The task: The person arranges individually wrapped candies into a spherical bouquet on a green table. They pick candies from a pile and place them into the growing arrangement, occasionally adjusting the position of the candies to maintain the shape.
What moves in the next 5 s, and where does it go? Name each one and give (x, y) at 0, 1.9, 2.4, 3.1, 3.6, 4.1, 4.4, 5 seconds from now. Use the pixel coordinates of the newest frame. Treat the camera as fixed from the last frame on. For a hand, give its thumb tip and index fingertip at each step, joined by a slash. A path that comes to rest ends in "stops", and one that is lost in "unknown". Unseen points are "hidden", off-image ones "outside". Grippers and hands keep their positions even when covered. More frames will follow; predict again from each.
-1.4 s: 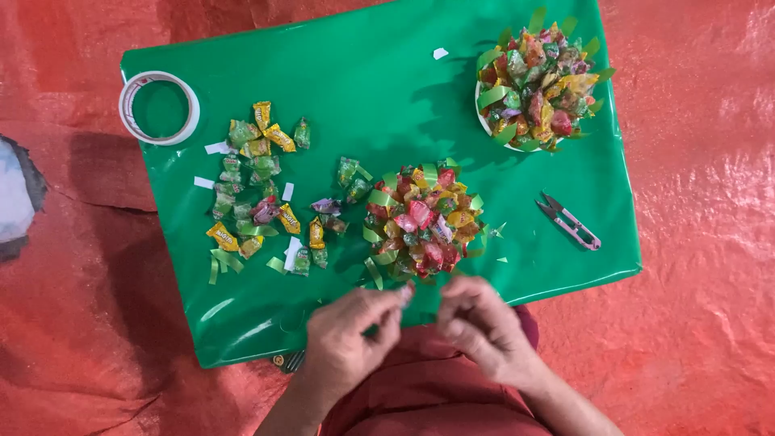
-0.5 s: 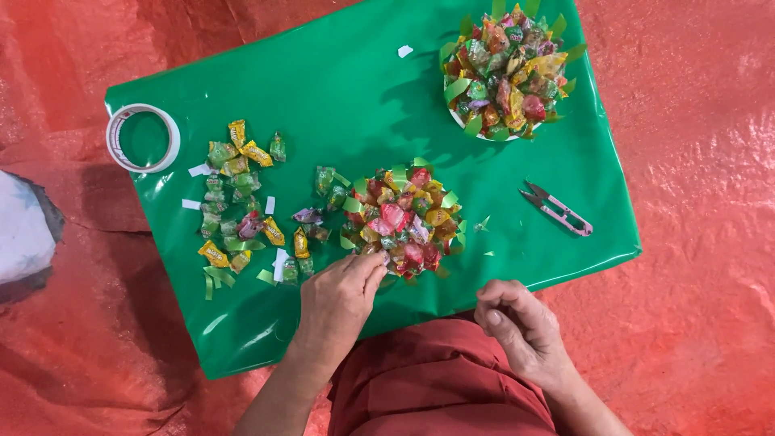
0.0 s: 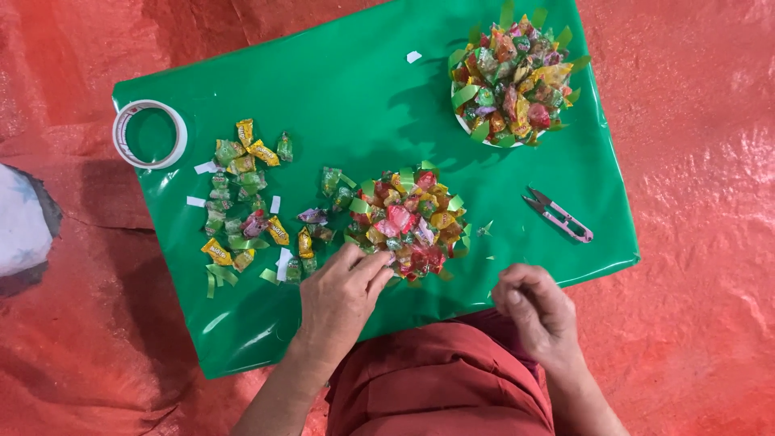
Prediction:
left hand: (389, 269)/(387, 255) (236, 307)/(219, 278) (250, 311)/(225, 292) (336, 294)/(322, 259) (343, 283)/(325, 248) (316, 213)/(320, 196) (307, 215)/(323, 194) (306, 250)/(305, 237)
right hand: (512, 294)/(501, 283) (523, 242)/(521, 225) (524, 232)/(516, 223) (461, 286)/(453, 258) (439, 271)/(435, 241) (529, 225)/(522, 202) (532, 226)/(528, 209) (524, 227)/(514, 216)

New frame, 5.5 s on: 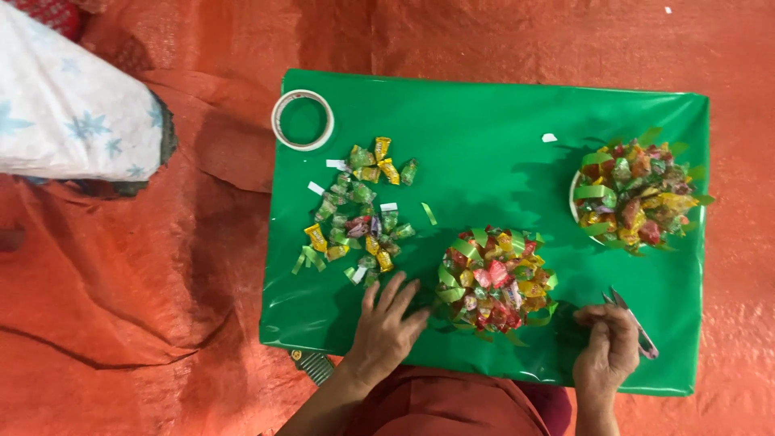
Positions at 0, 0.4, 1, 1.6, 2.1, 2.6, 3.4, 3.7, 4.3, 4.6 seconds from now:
pile of wrapped candies: (360, 212) (361, 214) (357, 247) (365, 267) (359, 263) stops
long white paper strip: (358, 275) hidden hidden hidden hidden hidden hidden hidden (373, 287) (371, 287)
left hand: (424, 319)/(425, 315) (415, 192)/(411, 159) (394, 238)/(395, 214) (346, 244)/(351, 227) (269, 230)/(276, 208) (315, 207)/(249, 178) (346, 324)/(340, 328) (373, 317)/(359, 300) (372, 295)/(364, 297) (363, 292)/(359, 293)
right hand: (605, 321)/(598, 311) (602, 319)/(592, 310) (599, 318)/(592, 309) (595, 316)/(589, 307) (600, 319)/(592, 311) (600, 318)/(586, 311) stops

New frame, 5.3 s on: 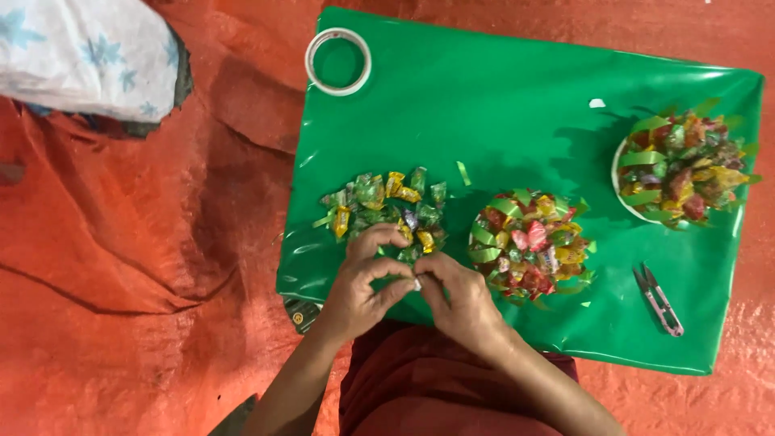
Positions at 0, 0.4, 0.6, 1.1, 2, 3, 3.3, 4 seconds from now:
long white paper strip: (415, 283) (417, 278) (417, 278) (408, 332) hidden hidden hidden hidden
bent green ribbon scrap: (323, 220) (323, 220) (323, 220) (323, 220) (323, 220) hidden hidden (302, 259)
left hand: (416, 281)/(413, 281) (410, 274)/(410, 271) (411, 273)/(410, 271) (396, 237)/(394, 229) (227, 307)/(223, 316) (316, 224)/(319, 223) (324, 234)/(320, 221) (289, 257)/(302, 258)
right hand: (418, 278)/(410, 267) (428, 278)/(413, 264) (421, 278)/(413, 283) (407, 330)/(408, 334) (497, 374)/(485, 369) (530, 379)/(514, 359) (528, 373)/(511, 359) (531, 370)/(515, 357)

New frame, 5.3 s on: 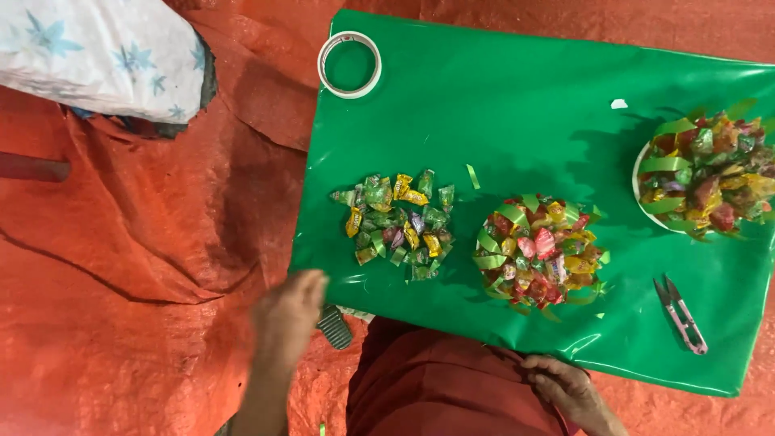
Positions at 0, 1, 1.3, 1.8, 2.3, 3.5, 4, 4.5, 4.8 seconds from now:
green ribbon piece: (398, 257) (364, 278) (360, 257) hidden hidden hidden hidden hidden hidden
left hand: (321, 283)/(324, 276) (359, 287)/(360, 289) (354, 262)/(355, 250) (461, 188)/(472, 170) (487, 157)/(486, 168) unknown
right hand: (537, 377)/(522, 365) (541, 379)/(524, 368) (542, 378)/(525, 367) (536, 376)/(519, 365) (536, 373)/(520, 364) (543, 378)/(530, 369) (607, 315)/(598, 294) (625, 363)/(624, 328) (578, 426)/(574, 394)

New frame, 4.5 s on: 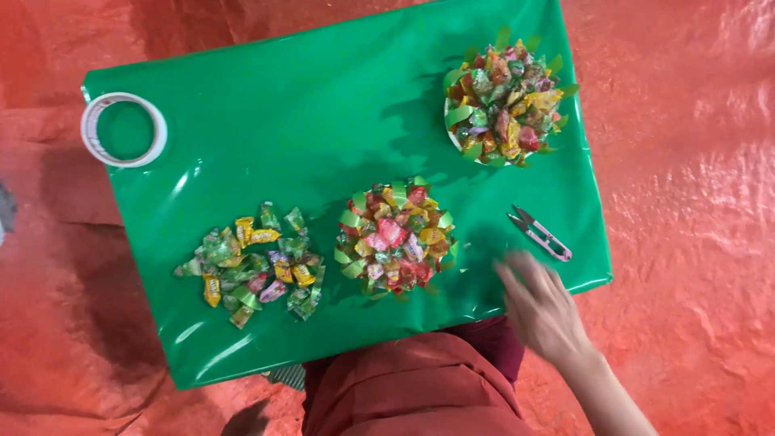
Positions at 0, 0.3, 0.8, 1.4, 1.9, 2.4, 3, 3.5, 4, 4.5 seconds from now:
green ribbon piece: hidden hidden hidden (260, 282) (217, 302) hidden hidden hidden hidden hidden
green ribbon piece: hidden hidden hidden hidden hidden (265, 309) (199, 334) (212, 339) (212, 339) hidden
left hand: (277, 406)/(278, 386) (294, 407)/(291, 403) (334, 304)/(312, 289) (246, 293)/(256, 291) (204, 319)/(205, 313) (240, 315)/(231, 291) (172, 344)/(172, 335) (246, 365)/(248, 369) (190, 363)/(181, 367) (228, 313)/(234, 307)
right hand: (514, 297)/(500, 269) (500, 373)/(487, 345) (476, 347)/(466, 350) (477, 337)/(466, 336) (475, 333)/(463, 332) (472, 330)/(463, 329) (480, 326)/(468, 325) (485, 324)/(473, 326) (482, 325)/(470, 325) (475, 329)/(465, 328)

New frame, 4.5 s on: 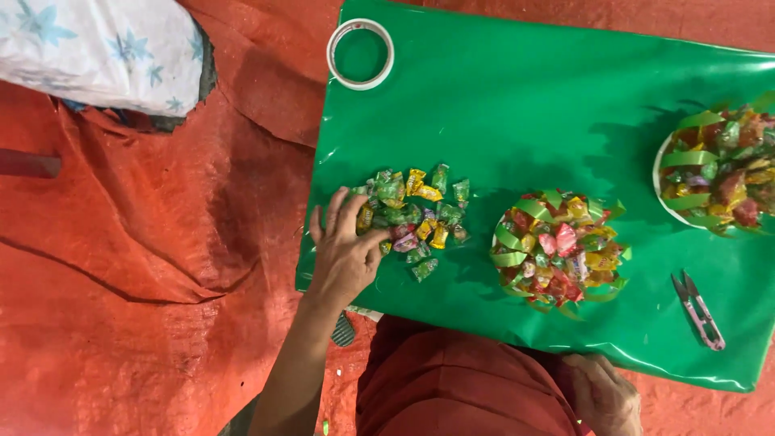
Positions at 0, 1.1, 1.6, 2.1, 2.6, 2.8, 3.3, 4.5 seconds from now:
pile of wrapped candies: (412, 218) (403, 219) (403, 219) (403, 219) (405, 214) (411, 218) (408, 215) (441, 208)
left hand: (372, 242)/(381, 239) (265, 367)/(264, 378) (319, 388)/(308, 375) (312, 276)/(313, 264) (423, 268)/(418, 255) (380, 260)/(371, 241) (433, 267)/(386, 212) (477, 233)/(479, 210)

